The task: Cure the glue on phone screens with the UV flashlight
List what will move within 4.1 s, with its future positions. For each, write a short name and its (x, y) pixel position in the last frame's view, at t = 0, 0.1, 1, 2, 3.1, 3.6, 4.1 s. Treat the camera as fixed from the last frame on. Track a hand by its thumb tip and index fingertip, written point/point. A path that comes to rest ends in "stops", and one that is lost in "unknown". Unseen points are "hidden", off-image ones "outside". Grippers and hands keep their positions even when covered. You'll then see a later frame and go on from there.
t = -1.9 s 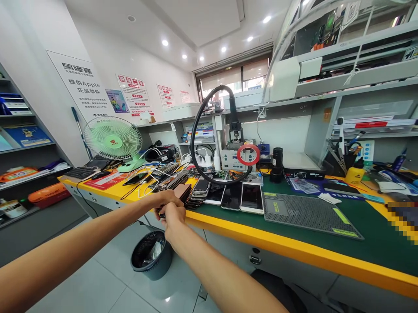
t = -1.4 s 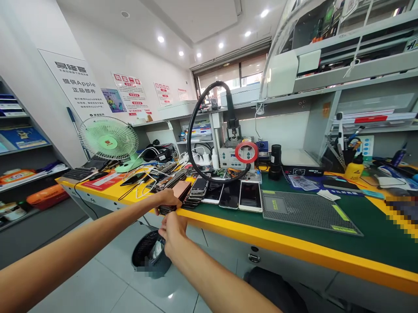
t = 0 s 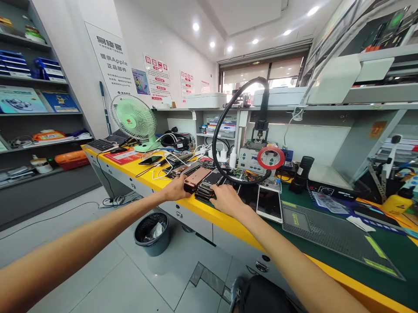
left hand: (191, 194)/(189, 178) (191, 194)/(189, 179) (188, 190)/(184, 178) (202, 196)/(204, 183) (207, 197)/(208, 183) (210, 194)/(209, 184) (207, 200)/(197, 202)
right hand: (210, 199)/(213, 191) (209, 200)/(213, 191) (206, 200)/(211, 191) (206, 198)/(209, 191) (223, 167)/(227, 165) (218, 168)/(220, 168) (217, 168)/(219, 167)

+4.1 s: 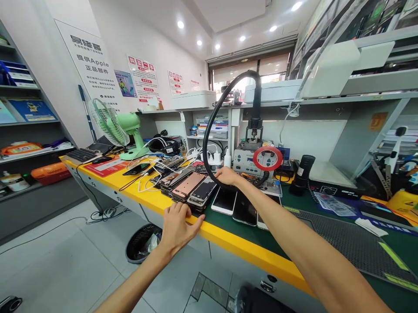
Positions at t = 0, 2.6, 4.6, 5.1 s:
phone screen with flex cable: hidden hidden (214, 179) (318, 191)
left hand: (201, 214)/(189, 218) (178, 175)/(172, 180) (217, 201)/(211, 169) (321, 214)/(308, 188)
right hand: (210, 174)/(213, 172) (342, 173)/(346, 174) (319, 182)/(308, 185) (333, 180)/(319, 181)

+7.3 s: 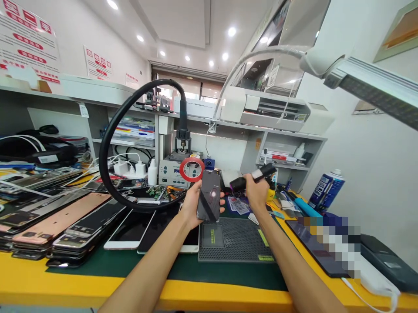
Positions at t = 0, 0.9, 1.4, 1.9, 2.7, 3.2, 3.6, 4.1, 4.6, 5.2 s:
black UV flashlight: (253, 177) (262, 185) (250, 189) (249, 186) (256, 188) (257, 186) (256, 186) (254, 186) (254, 187) (259, 195)
phone screen with flex cable: (209, 197) (220, 207) (219, 205) (217, 205) (218, 205) (218, 205) (214, 200) (213, 199) (213, 199) (217, 205)
left hand: (205, 180)/(222, 189) (215, 185)/(234, 199) (214, 185)/(231, 196) (213, 186)/(232, 201) (215, 186)/(233, 200) (213, 184)/(231, 196) (207, 182)/(226, 192) (206, 180)/(225, 189) (207, 182)/(226, 190) (212, 184)/(231, 199)
right hand: (246, 171)/(249, 172) (251, 178)/(255, 182) (251, 181)/(251, 186) (253, 181)/(247, 180) (257, 189)/(253, 181) (261, 189)/(254, 177) (261, 187)/(253, 176) (258, 188)/(251, 176) (258, 188)/(251, 175) (250, 187)/(258, 184)

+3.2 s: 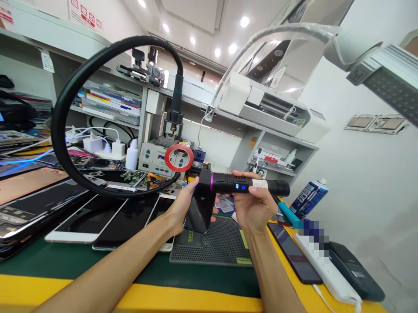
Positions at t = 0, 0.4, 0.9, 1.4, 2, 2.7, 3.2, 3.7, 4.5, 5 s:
black UV flashlight: (250, 185) (250, 184) (248, 184) (249, 185) (256, 196) (249, 229) (266, 240) (279, 242) (275, 244) (258, 246)
phone screen with flex cable: (202, 201) (198, 194) (197, 193) (197, 194) (200, 201) (204, 203) stops
left hand: (200, 177)/(217, 192) (192, 174)/(213, 187) (192, 172)/(212, 184) (193, 174)/(213, 186) (198, 176)/(217, 195) (201, 179)/(220, 193) (199, 179)/(222, 206) (199, 178)/(224, 206) (199, 179)/(224, 206) (200, 178)/(219, 195)
right hand: (252, 189)/(247, 175) (253, 187)/(247, 173) (250, 187)/(244, 173) (249, 187)/(243, 172) (243, 185)/(252, 183) (229, 208)/(246, 207) (242, 223)/(265, 221) (251, 222)/(271, 221) (257, 225)/(266, 223) (248, 235)/(257, 232)

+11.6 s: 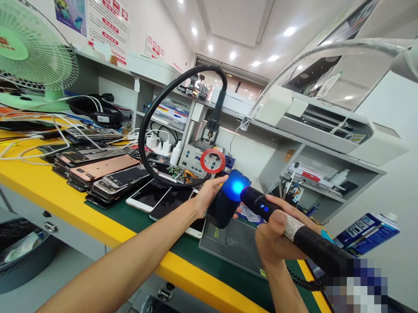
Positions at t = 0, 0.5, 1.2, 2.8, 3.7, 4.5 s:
black UV flashlight: (287, 226) (304, 211) (289, 204) (283, 204) (278, 202) (260, 196)
phone screen with flex cable: (228, 199) (226, 198) (234, 231) (231, 238) (229, 242) (229, 242)
left hand: (228, 178)/(243, 195) (227, 175)/(238, 191) (234, 210)/(246, 223) (249, 232)/(241, 215) (235, 199)/(231, 198) (243, 215)/(240, 198)
right hand: (273, 207)/(280, 209) (292, 195)/(288, 202) (280, 191)/(282, 197) (283, 193)/(283, 195) (276, 188)/(276, 196) (250, 195)/(253, 193)

